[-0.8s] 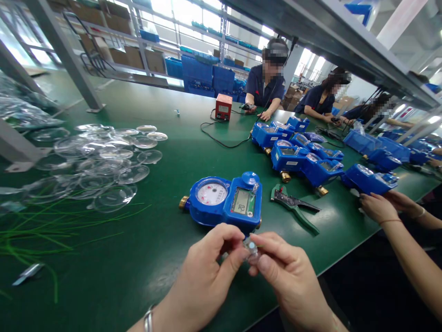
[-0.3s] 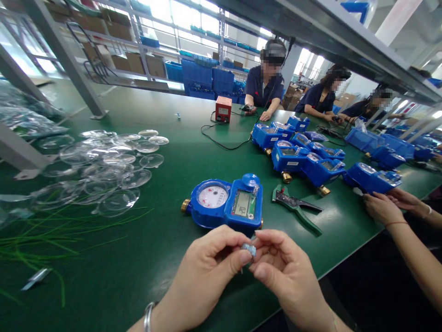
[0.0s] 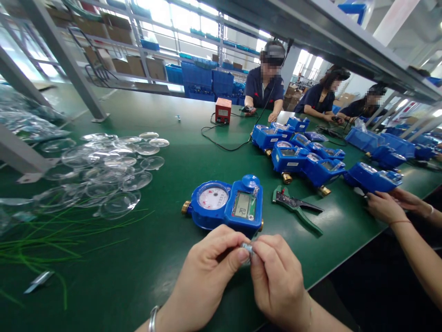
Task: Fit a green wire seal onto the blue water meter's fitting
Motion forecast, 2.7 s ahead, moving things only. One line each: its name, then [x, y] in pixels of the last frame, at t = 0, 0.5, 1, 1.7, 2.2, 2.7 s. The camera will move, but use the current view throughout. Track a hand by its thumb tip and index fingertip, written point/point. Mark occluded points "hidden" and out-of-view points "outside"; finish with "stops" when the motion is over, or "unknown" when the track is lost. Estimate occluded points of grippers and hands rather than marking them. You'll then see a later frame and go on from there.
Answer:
small blue and clear seal with green wire: [247, 249] [249, 252] [249, 252] [243, 264] [239, 272] [237, 276]
left hand: [250, 249]/[254, 251] [250, 252]/[256, 253] [250, 253]/[257, 262] [242, 268]/[243, 257] [241, 265]/[236, 293] [239, 262]/[236, 289]
right hand: [254, 263]/[247, 250] [253, 266]/[247, 262] [254, 258]/[249, 277] [246, 272]/[248, 287] [243, 284]/[243, 298] [242, 289]/[234, 290]

